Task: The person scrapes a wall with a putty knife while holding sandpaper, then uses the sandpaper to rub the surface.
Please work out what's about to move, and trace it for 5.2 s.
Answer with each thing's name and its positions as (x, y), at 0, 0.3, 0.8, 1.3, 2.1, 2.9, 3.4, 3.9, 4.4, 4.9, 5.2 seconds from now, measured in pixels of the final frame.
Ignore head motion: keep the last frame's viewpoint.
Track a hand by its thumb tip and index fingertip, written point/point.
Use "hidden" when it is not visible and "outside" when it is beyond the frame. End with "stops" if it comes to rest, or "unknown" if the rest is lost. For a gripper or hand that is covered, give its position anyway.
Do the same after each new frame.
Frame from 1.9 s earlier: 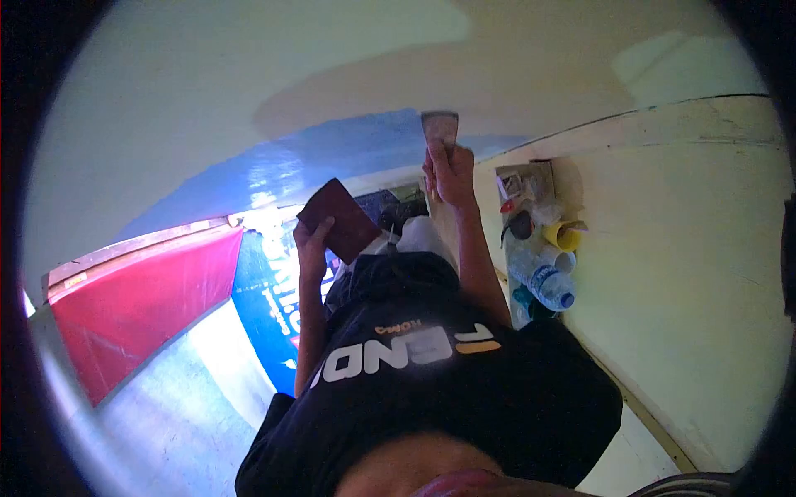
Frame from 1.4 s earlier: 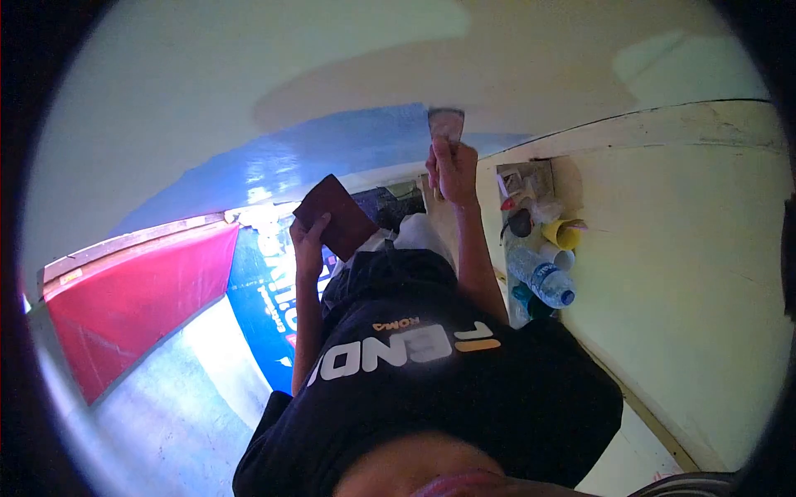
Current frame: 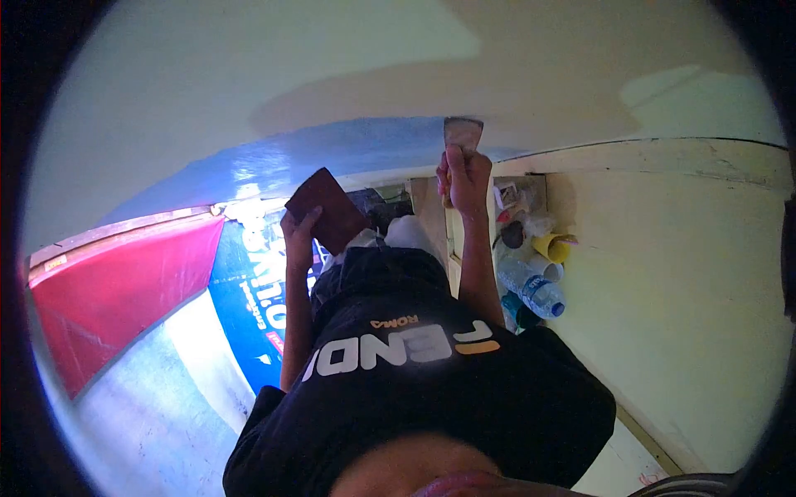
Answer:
metal putty knife: (459, 147) (456, 147) (427, 191) (441, 183) (468, 157) (461, 151) (458, 148) (463, 146) (457, 147) stops
dark red sandpaper sheet: (327, 211) (318, 209) (291, 209) (388, 138) (378, 205) (369, 218) (365, 224) (366, 217) (365, 216) (359, 215) (348, 218)
left hand: (318, 208)/(314, 198) (308, 209)/(305, 199) (277, 211)/(273, 203) (398, 151)/(396, 133) (377, 214)/(372, 203) (367, 224)/(357, 210) (366, 232)/(354, 219) (364, 223)/(354, 210) (364, 221)/(355, 209) (356, 219)/(348, 209) (344, 221)/(337, 211)
right hand: (451, 149)/(446, 173) (447, 149)/(441, 172) (422, 188)/(428, 206) (433, 182)/(435, 198) (459, 166)/(456, 179) (455, 155)/(450, 174) (450, 152)/(446, 171) (455, 152)/(450, 173) (450, 152)/(444, 175) stops

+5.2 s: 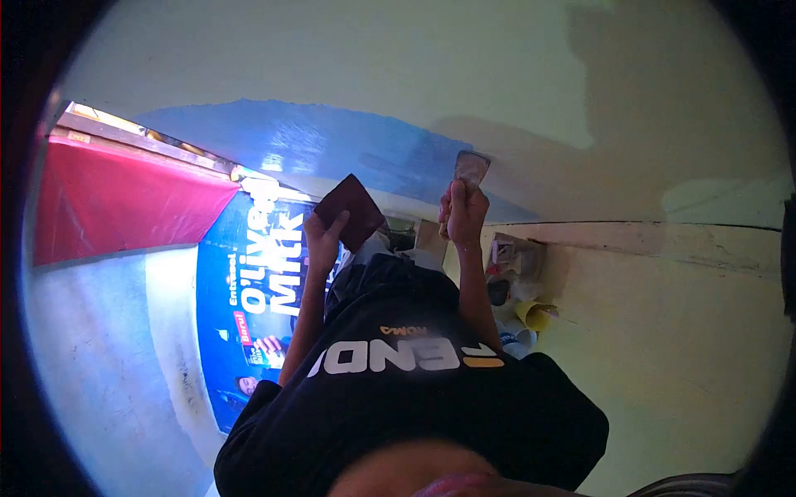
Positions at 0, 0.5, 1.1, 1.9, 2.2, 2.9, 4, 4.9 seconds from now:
metal putty knife: (465, 179) (458, 175) (445, 172) (433, 171) (446, 172) (450, 167) (455, 174) (453, 173)
dark red sandpaper sheet: (351, 211) (321, 200) (320, 201) (323, 203) (313, 200) (319, 188) (242, 158) (249, 157)
left hand: (346, 213)/(344, 202) (316, 200)/(314, 193) (315, 201)/(313, 193) (316, 203)/(314, 194) (306, 201)/(304, 192) (314, 187)/(313, 179) (236, 158)/(226, 155) (243, 159)/(240, 154)
right hand: (457, 180)/(449, 198) (447, 174)/(439, 193) (436, 176)/(428, 193) (425, 175)/(419, 192) (438, 176)/(431, 195) (437, 167)/(432, 188) (447, 174)/(441, 193) (444, 172)/(439, 192)

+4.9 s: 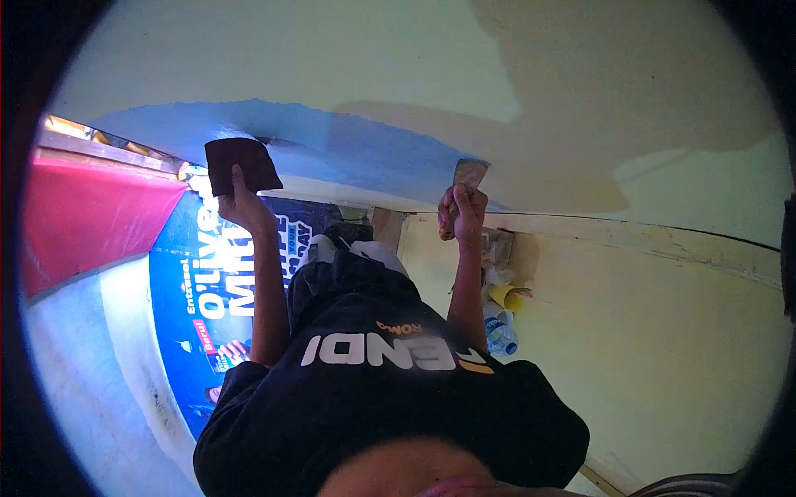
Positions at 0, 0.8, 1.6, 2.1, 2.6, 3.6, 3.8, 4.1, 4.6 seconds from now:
metal putty knife: (465, 185) (462, 185) (441, 212) (427, 225) (448, 217) (395, 163) (394, 164) (389, 159) (386, 162)
dark red sandpaper sheet: (241, 165) (238, 168) (208, 163) (396, 171) (275, 181) (267, 185) (258, 174) (276, 177) (276, 176)
left hand: (236, 168)/(228, 161) (234, 172)/(229, 166) (210, 165)/(202, 157) (401, 189)/(413, 166) (271, 188)/(273, 188) (265, 186)/(268, 182) (254, 177)/(255, 167) (271, 176)/(272, 166) (271, 175)/(273, 164)
right hand: (459, 185)/(449, 202) (454, 187)/(446, 205) (435, 213)/(431, 230) (421, 226)/(418, 239) (440, 223)/(434, 225) (376, 186)/(377, 153) (375, 187)/(375, 151) stops

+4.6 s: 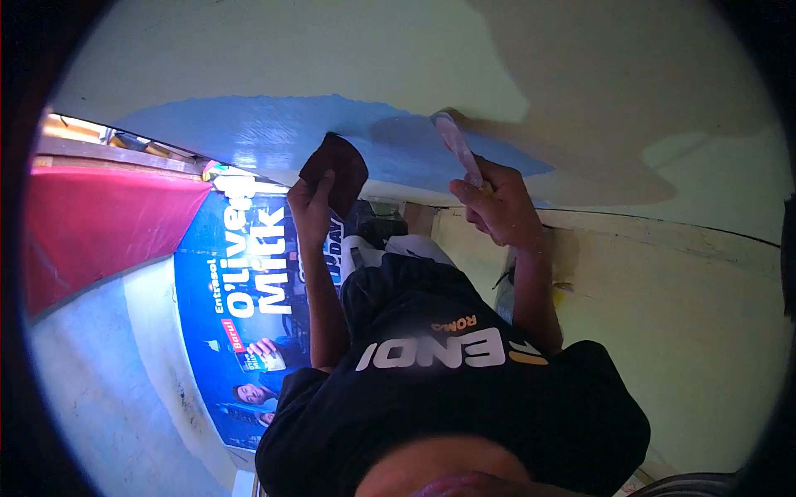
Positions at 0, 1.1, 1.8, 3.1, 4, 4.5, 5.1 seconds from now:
metal putty knife: (469, 163) (457, 165) (437, 158) (395, 150) (397, 155) (381, 151) (361, 142)
dark red sandpaper sheet: (335, 174) (332, 178) (335, 177) (325, 186) (317, 190) stops
left hand: (331, 173)/(330, 161) (324, 179)/(323, 166) (330, 179)/(329, 170) (319, 188)/(319, 176) (310, 192)/(310, 179) stops
right hand: (454, 186)/(448, 152) (439, 183)/(436, 152) (418, 178)/(417, 146) (374, 172)/(376, 138) (375, 181)/(375, 149) (360, 174)/(361, 143) (340, 165)/(342, 138)

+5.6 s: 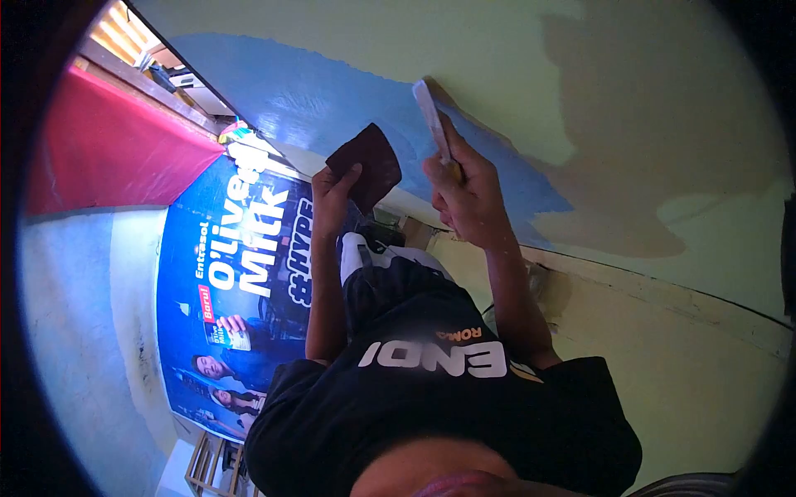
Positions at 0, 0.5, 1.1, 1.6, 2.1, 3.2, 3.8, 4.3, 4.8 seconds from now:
metal putty knife: (440, 143) (430, 139) (417, 140) (400, 130) (393, 125) (378, 118) (354, 109) (342, 107) (333, 104)
dark red sandpaper sheet: (366, 166) (364, 166) (359, 167) (350, 169) (344, 170) (335, 169) (330, 170) (318, 172) (321, 173)
left hand: (359, 166)/(362, 153) (360, 167)/(362, 155) (352, 168)/(355, 155) (344, 171)/(348, 160) (337, 172)/(340, 161) (327, 170)/(330, 160) (321, 171)/(323, 160) stops
right hand: (430, 164)/(435, 115) (412, 157)/(419, 112) (397, 155)/(408, 113) (379, 148)/(391, 107) (370, 144)/(384, 105) (350, 133)/(360, 91) (330, 126)/(341, 90) (318, 123)/(326, 92) (312, 119)/(323, 80)

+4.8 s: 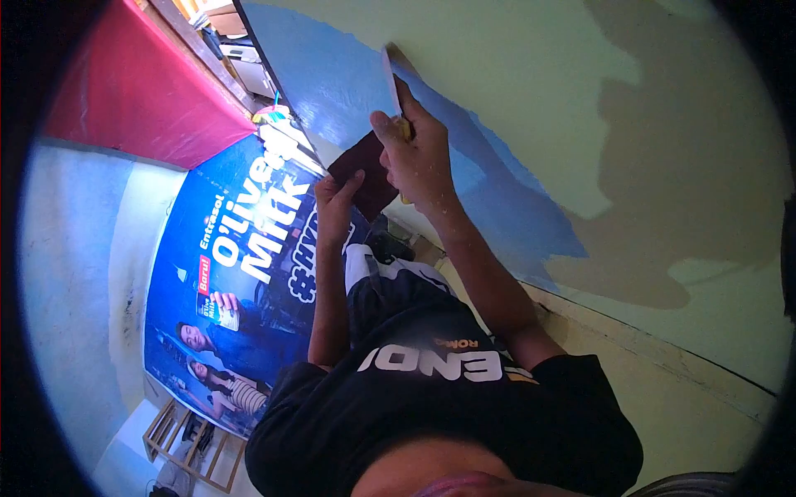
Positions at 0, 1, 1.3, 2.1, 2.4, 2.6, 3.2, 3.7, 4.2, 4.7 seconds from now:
metal putty knife: (398, 112) (490, 177) (489, 170) (480, 168) (464, 156) (456, 146) (440, 139) (431, 139) (476, 172) (467, 163)
dark red sandpaper sheet: (364, 174) (343, 153) (376, 152) (374, 176) (377, 178) (375, 179) (358, 173) (351, 177) (349, 175) (370, 166)
left hand: (361, 174)/(365, 165) (333, 155)/(336, 146) (368, 151)/(372, 140) (365, 176)/(371, 164) (368, 177)/(374, 166) (370, 177)/(376, 165) (350, 173)/(356, 162) (342, 177)/(346, 165) (340, 176)/(342, 164) (362, 165)/(366, 155)
right hand: (377, 121)/(392, 87) (476, 189)/(487, 154) (476, 182)/(486, 150) (461, 176)/(477, 142) (439, 164)/(460, 126) (435, 153)/(449, 119) (421, 145)/(434, 113) (407, 144)/(422, 107) (455, 181)/(474, 142) (449, 172)/(465, 137)

